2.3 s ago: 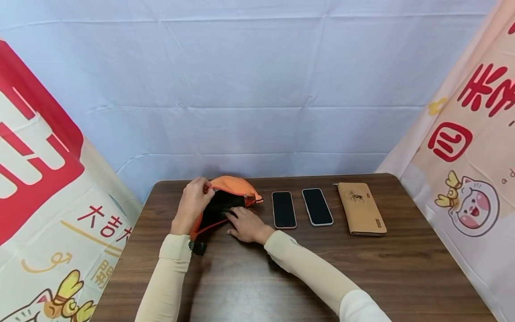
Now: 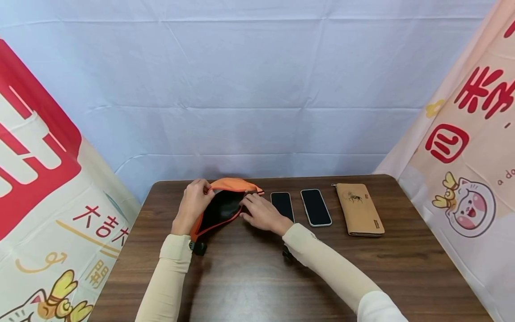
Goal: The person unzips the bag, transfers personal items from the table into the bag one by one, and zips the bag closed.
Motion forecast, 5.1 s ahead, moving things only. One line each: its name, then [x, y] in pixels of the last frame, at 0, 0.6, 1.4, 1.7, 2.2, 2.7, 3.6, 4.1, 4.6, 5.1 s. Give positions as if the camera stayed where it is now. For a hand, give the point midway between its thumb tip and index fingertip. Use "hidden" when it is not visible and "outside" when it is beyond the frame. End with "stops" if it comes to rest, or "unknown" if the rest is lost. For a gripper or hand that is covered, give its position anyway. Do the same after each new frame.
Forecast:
right hand: [246, 210] [251, 208] [262, 202] [267, 201] [275, 200] [279, 200] [285, 198] [287, 199] stops

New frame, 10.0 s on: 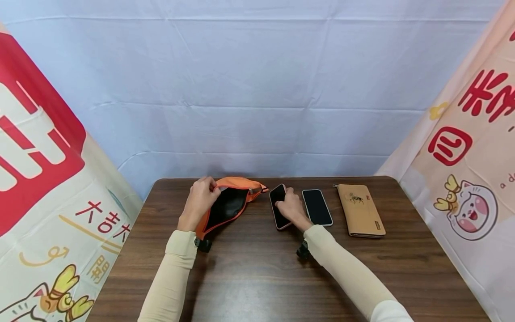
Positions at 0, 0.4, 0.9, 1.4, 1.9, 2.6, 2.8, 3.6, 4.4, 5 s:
phone in pink case: [281, 207] [280, 206] [279, 205] [277, 206] [277, 206] [271, 206] [269, 206] [265, 208] [258, 209] [254, 211]
right hand: [287, 196] [286, 194] [285, 194] [283, 194] [282, 194] [276, 195] [275, 195] [270, 196] [263, 196] [259, 197]

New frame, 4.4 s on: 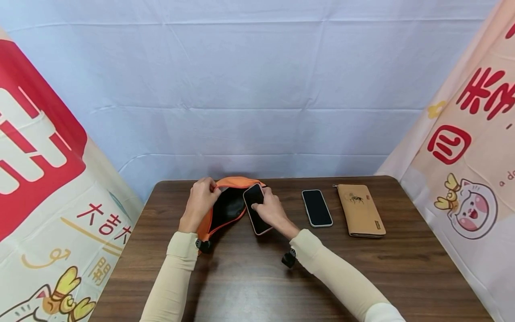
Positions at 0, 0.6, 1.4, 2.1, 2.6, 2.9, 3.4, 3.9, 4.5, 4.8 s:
phone in pink case: [257, 209] [253, 211] [248, 212] [246, 212] [243, 212] [241, 211] [238, 211] [235, 210] [232, 210] [231, 209]
right hand: [263, 197] [258, 198] [253, 202] [251, 203] [250, 203] [250, 203] [249, 204] [247, 203] [244, 205] [242, 205]

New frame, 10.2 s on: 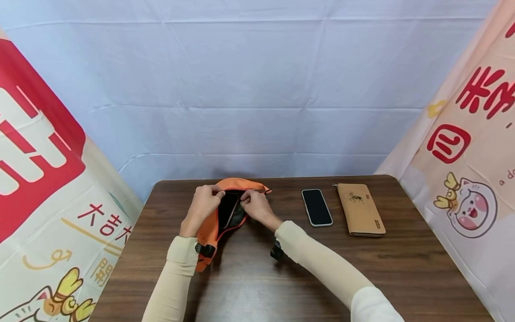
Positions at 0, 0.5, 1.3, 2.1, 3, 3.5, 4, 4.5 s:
right hand: [247, 202] [256, 199] [272, 194] [284, 191] [297, 191] [303, 192] [308, 193] [314, 192]

